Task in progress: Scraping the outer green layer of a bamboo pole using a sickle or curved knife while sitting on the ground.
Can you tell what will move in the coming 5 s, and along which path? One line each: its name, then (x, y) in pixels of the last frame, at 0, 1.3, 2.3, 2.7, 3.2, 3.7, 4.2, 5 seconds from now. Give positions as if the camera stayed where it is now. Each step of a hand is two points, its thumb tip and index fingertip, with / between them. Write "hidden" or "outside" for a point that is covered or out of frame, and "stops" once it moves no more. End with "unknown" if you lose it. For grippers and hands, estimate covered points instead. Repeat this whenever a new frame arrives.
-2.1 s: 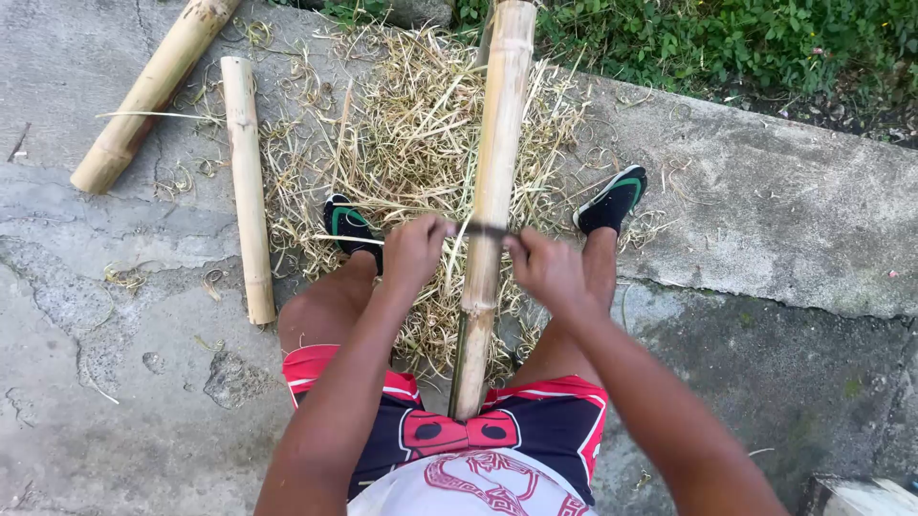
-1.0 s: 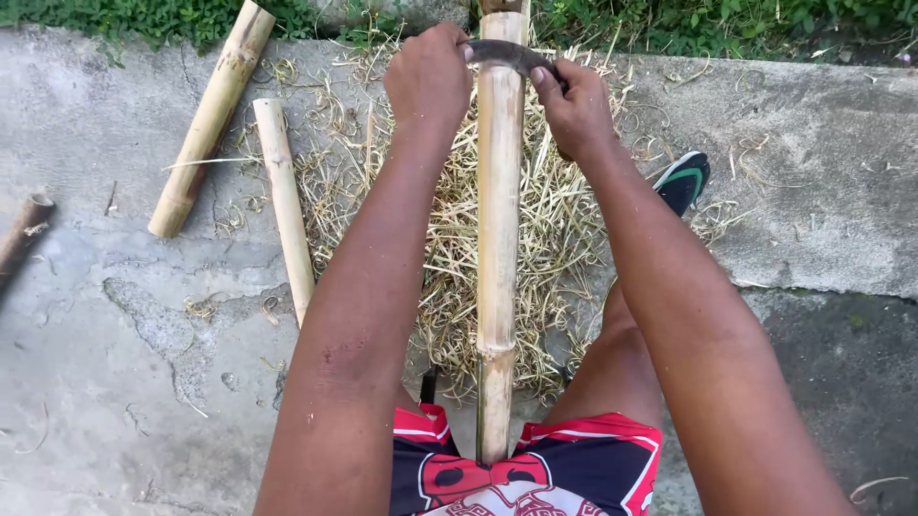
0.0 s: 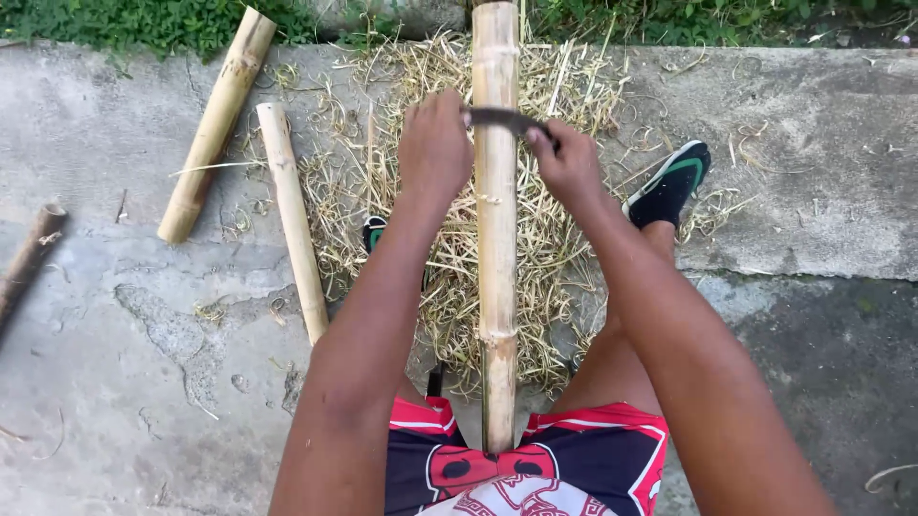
curved sickle knife: (519, 122) (514, 321) (510, 106) (503, 207) (505, 353) (498, 145) (495, 188) (508, 335)
left hand: (465, 111)/(458, 117) (465, 314)/(460, 315) (457, 79)/(447, 97) (453, 186)/(448, 205) (459, 342)/(449, 335) (448, 122)/(440, 139) (446, 167)/(440, 184) (459, 334)/(451, 333)
right hand: (531, 132)/(537, 150) (523, 325)/(535, 334) (519, 113)/(533, 134) (515, 213)/(530, 230) (516, 357)/(533, 365) (508, 149)/(529, 165) (506, 194)/(526, 209) (518, 339)/(532, 345)

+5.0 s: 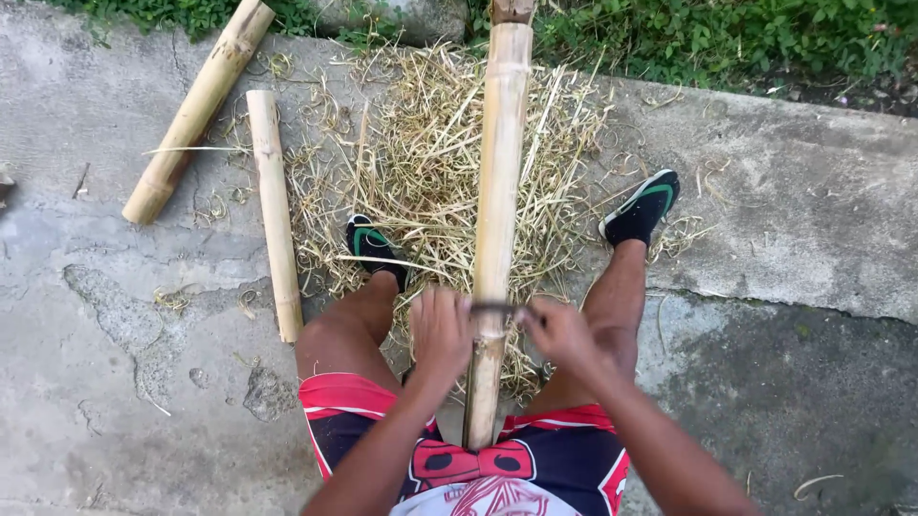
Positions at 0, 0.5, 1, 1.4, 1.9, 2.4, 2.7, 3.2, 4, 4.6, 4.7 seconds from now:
curved sickle knife: (511, 308) (536, 45) (533, 72) (543, 28) (527, 83) (545, 26) (545, 41) (547, 31) (542, 62) (536, 116) (536, 99)
left hand: (466, 300)/(458, 300) (504, 32)/(480, 39) (500, 63)/(478, 73) (513, 11)/(488, 14) (498, 72)/(470, 75) (528, 3)/outside (530, 20)/(498, 9) (518, 21)/(495, 22) (517, 45)/(491, 36) (510, 99)/(489, 92) (504, 88)/(487, 86)
right hand: (519, 314)/(531, 323) (545, 53)/(551, 75) (545, 69)/(545, 91) (548, 33)/(557, 55) (541, 86)/(539, 105) (550, 35)/(552, 58) (551, 52)/(547, 73) (551, 53)/(552, 73) (549, 71)/(551, 97) (543, 125)/(545, 149) (542, 109)/(545, 135)

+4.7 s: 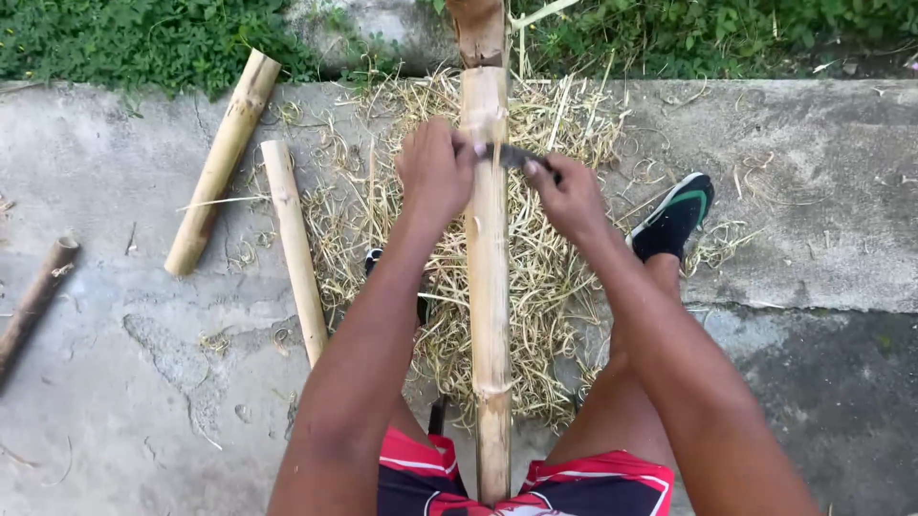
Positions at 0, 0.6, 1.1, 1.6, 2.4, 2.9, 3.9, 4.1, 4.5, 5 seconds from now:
curved sickle knife: (518, 158) (518, 172) (515, 265) (511, 207) (516, 344) (536, 368) (524, 297) (504, 236) (514, 142) (510, 92)
left hand: (479, 153)/(460, 153) (484, 161)/(460, 160) (482, 256)/(463, 253) (462, 199)/(456, 202) (462, 340)/(456, 344) (467, 434)/(470, 427) (434, 313)/(453, 328) (457, 303)/(465, 331) (460, 285)/(465, 316) (445, 320)/(452, 338)
right hand: (526, 166)/(536, 190) (527, 178)/(535, 190) (530, 275)/(535, 289) (525, 217)/(535, 235) (529, 350)/(544, 353) (547, 390)/(552, 407) (523, 302)/(532, 310) (518, 250)/(527, 266) (530, 153)/(540, 174) (526, 99)/(539, 118)

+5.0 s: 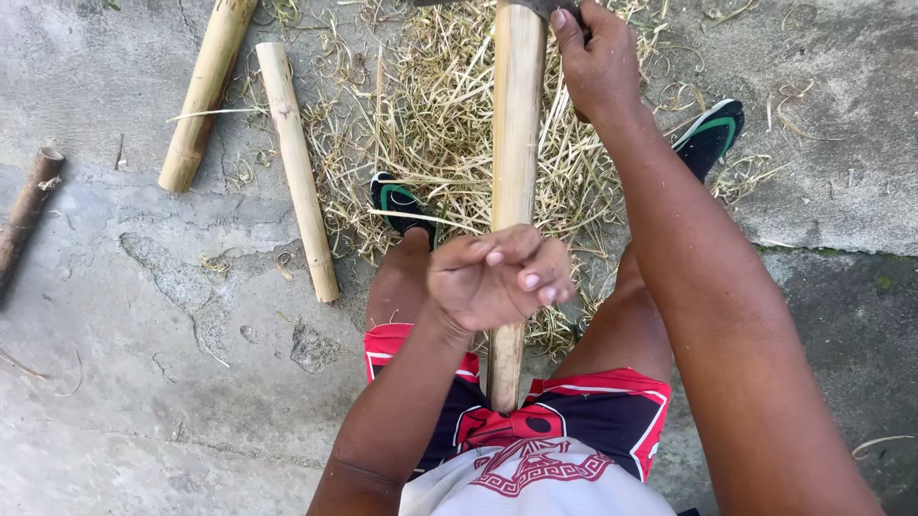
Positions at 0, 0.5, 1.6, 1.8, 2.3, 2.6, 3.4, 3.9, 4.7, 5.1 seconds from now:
curved sickle knife: (539, 6) (545, 0) (537, 352) (577, 263) (600, 279) (599, 281) (579, 188) (516, 20) (514, 71) outside
long bamboo pole: (514, 169) (514, 169) (514, 169) (514, 169) (510, 237) (507, 254) (510, 244) (503, 260) stops
left hand: (477, 242)/(482, 263) outside (500, 354)/(487, 347) (526, 327)/(482, 304) (527, 311)/(483, 286) (529, 321)/(498, 289) (524, 296)/(505, 265) (462, 4)/(459, 0) (456, 42)/(455, 62) outside
right hand: (557, 14)/(567, 39) (556, 6)/(561, 21) (545, 350)/(552, 358) (588, 299)/(579, 313) (610, 316)/(592, 331) (609, 316)/(594, 330) (596, 227)/(584, 246) (538, 35)/(554, 59) (524, 65)/(557, 95) outside

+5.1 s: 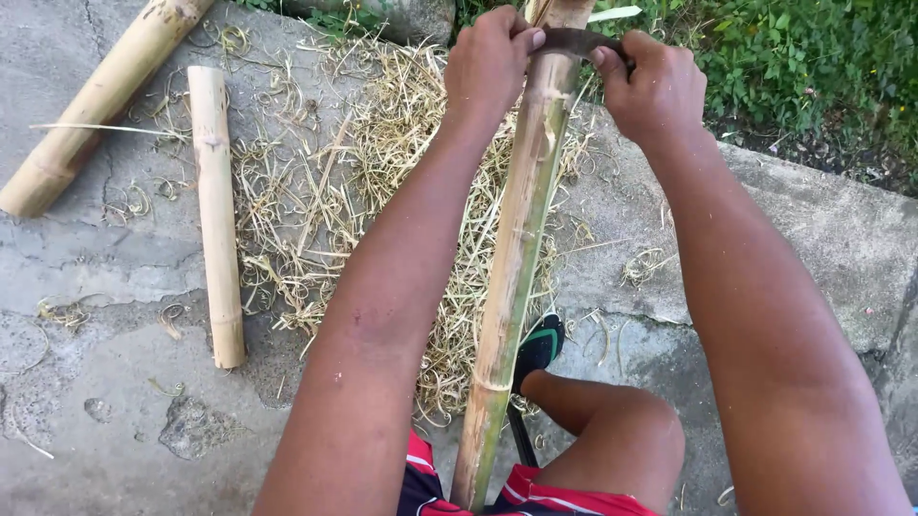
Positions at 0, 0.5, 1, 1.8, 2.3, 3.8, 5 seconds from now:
curved sickle knife: (582, 42) (578, 76) (560, 152) (567, 150) (599, 65) (599, 65) (582, 85)
left hand: (537, 31)/(527, 40) (535, 58)/(522, 66) (515, 140)/(507, 151) (525, 127)/(508, 141) (553, 49)/(537, 61) (558, 35)/(536, 40) (540, 62)/(526, 70)
right hand: (595, 47)/(623, 72) (592, 92)/(601, 119) (575, 155)/(589, 174) (584, 151)/(584, 177) (612, 77)/(614, 105) (608, 77)/(599, 98) (597, 93)/(596, 122)

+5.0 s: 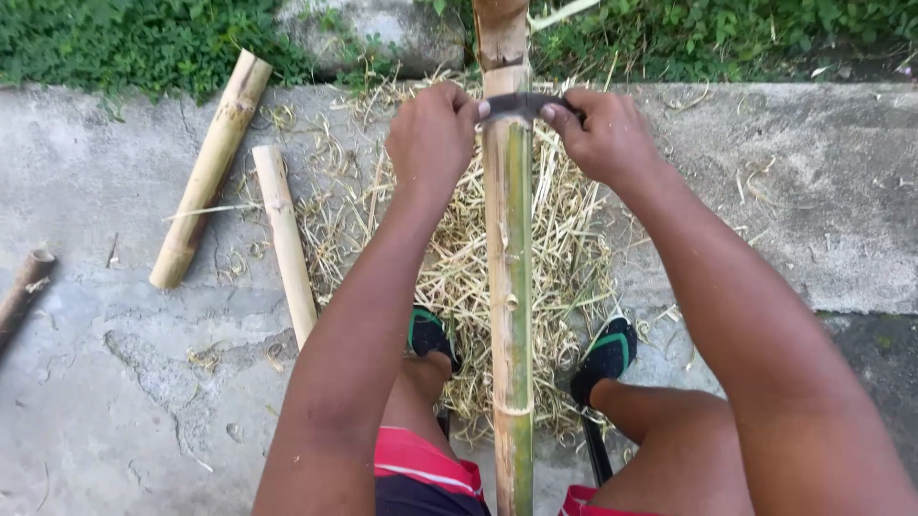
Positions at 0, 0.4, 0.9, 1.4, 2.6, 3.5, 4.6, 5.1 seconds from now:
curved sickle knife: (532, 105) (548, 105) (551, 67) (546, 93) (554, 147) (544, 321) (538, 223) (545, 385)
left hand: (478, 98)/(470, 109) (495, 96)/(475, 99) (490, 56)/(477, 65) (500, 88)/(485, 99) (505, 141)/(487, 154) (499, 316)/(492, 321) (497, 220)/(492, 230) (501, 388)/(497, 387)
right hand: (551, 108)/(565, 133) (557, 118)/(560, 146) (561, 79)/(571, 108) (559, 106)/(572, 127) (570, 151)/(581, 170) (557, 335)/(572, 346) (550, 233)/(570, 249) (554, 389)/(568, 387)

